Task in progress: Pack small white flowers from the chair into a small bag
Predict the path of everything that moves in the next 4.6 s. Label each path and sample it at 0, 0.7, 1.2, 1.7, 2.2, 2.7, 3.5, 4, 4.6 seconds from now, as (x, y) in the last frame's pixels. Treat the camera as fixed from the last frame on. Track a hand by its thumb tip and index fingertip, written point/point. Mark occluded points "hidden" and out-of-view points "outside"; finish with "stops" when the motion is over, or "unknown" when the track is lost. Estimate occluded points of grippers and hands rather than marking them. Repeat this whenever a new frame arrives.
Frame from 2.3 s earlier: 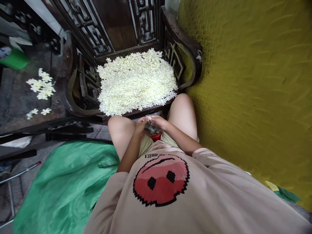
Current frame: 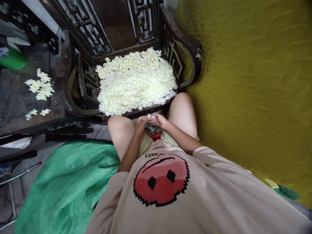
small white flowers: (150, 116) (154, 119) (155, 118) (139, 75) hidden hidden hidden hidden hidden
left hand: (148, 118)/(148, 118) (150, 120)/(150, 118) (138, 117)/(141, 115) (142, 118)/(145, 117) (149, 120)/(147, 114) (149, 119)/(148, 116) (147, 116)/(146, 117) (148, 117)/(148, 118) (146, 116)/(145, 120)
right hand: (153, 113)/(152, 117) (152, 116)/(150, 116) (154, 114)/(151, 114) (137, 75)/(138, 75) (149, 119)/(149, 116) (148, 117)/(150, 118) (149, 116)/(148, 117) (149, 116)/(149, 115) (151, 114)/(151, 116)

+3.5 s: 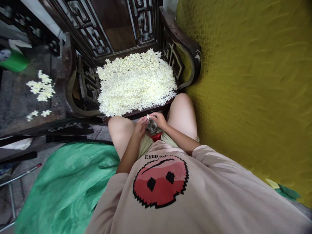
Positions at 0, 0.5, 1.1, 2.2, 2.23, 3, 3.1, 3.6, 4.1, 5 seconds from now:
right hand: (149, 116)/(148, 117) (149, 116)/(149, 115) (151, 115)/(151, 116) (149, 117)/(148, 116) (149, 117)/(148, 116) (149, 116)/(148, 116) (149, 116)/(149, 116) (154, 113)/(155, 114) (155, 114)/(153, 113) (148, 116)/(149, 117)

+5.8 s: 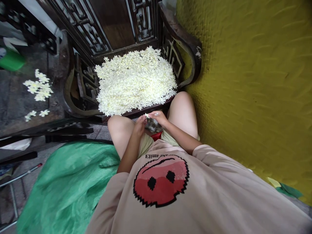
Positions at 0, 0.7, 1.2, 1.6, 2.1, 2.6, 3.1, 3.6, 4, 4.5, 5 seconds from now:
right hand: (148, 116)/(148, 116) (150, 116)/(150, 117) (154, 113)/(154, 114) (149, 114)/(150, 115) (148, 116)/(148, 116) (148, 116)/(148, 115) (148, 116)/(148, 115) (148, 116)/(148, 115) (148, 116)/(149, 117) (150, 114)/(150, 115) (153, 113)/(154, 114)

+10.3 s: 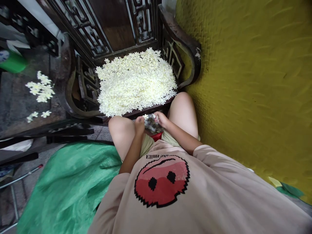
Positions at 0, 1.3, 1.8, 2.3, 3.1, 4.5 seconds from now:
right hand: (154, 114)/(155, 115) (149, 117)/(149, 117) (148, 116)/(149, 117) (149, 116)/(149, 117) (150, 118)/(150, 119) (149, 119)/(150, 120)

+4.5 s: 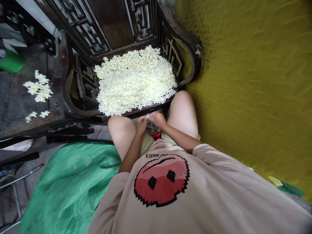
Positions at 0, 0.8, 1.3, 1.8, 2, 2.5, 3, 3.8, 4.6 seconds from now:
left hand: (147, 118)/(148, 118) (140, 117)/(142, 118) (142, 118)/(144, 119) stops
right hand: (149, 118)/(150, 119) (154, 111)/(155, 113) (152, 115)/(154, 113) (152, 117)/(149, 114) (150, 117)/(150, 115) (148, 116)/(151, 116) (148, 112)/(151, 115) unknown

